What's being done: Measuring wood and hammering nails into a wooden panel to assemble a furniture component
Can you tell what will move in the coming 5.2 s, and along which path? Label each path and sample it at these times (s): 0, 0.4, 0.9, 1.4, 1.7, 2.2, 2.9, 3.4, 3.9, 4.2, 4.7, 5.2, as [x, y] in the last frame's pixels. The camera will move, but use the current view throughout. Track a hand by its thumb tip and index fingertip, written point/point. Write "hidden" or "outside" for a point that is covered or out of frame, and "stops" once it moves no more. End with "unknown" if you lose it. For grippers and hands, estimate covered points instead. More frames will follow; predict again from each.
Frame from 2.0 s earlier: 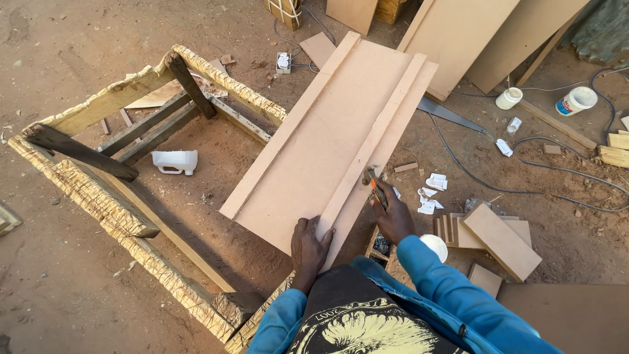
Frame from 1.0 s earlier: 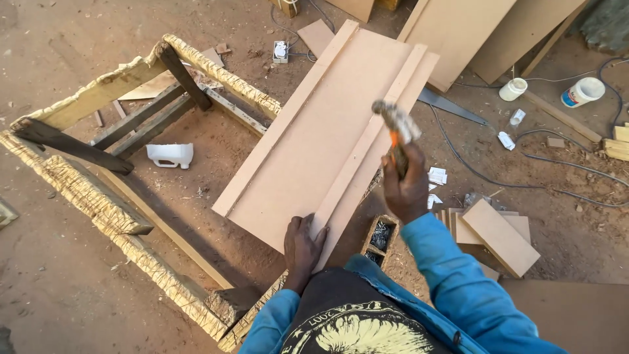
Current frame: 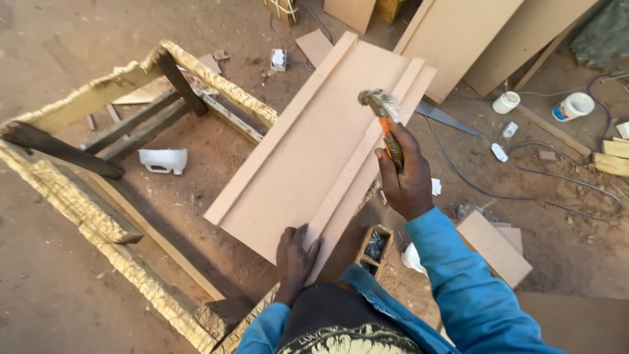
claw hammer with orange and black handle: [385, 123] [363, 134] [367, 160] [378, 163] [381, 142] [373, 159] [339, 215] stops
left hand: [322, 233]/[307, 220] [322, 231]/[308, 217] [322, 228]/[308, 216] [323, 229]/[310, 215] [321, 229]/[308, 215] [320, 229]/[308, 216] [281, 226]/[286, 215] [274, 230]/[267, 215] [252, 232]/[252, 223] [269, 235]/[267, 245] [279, 229]/[273, 241] [275, 238]/[275, 247]
right hand: [381, 146]/[391, 119] [370, 162]/[369, 136] [369, 171]/[367, 146] [383, 183]/[381, 157] [383, 168]/[386, 140] [379, 191]/[377, 164] [350, 239]/[342, 213] [354, 235]/[344, 213] stops

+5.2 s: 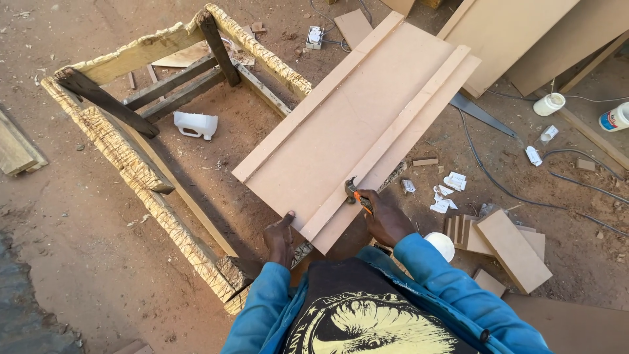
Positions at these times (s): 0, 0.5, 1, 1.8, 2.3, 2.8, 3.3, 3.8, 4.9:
claw hammer with orange and black handle: [358, 197] [358, 194] [358, 195] [370, 200] [360, 183] [355, 185] [364, 185] [361, 192] [363, 194]
small metal nail: hidden hidden [301, 192] [341, 186] [342, 187] [342, 187] [340, 187] [346, 190] [346, 190]
left hand: [289, 214]/[288, 223] [285, 220]/[284, 225] [314, 189]/[312, 184] [342, 187]/[345, 184] [342, 188]/[345, 188] [339, 190]/[343, 190] [339, 191]/[343, 190] [295, 187]/[297, 181] [319, 205]/[318, 199]
right hand: [367, 213]/[360, 193] [370, 210]/[361, 192] [369, 210]/[361, 191] [374, 218]/[372, 196] [365, 205]/[364, 177] [359, 208]/[355, 180] [368, 209]/[367, 182] [368, 214]/[363, 188] [370, 215]/[364, 192]

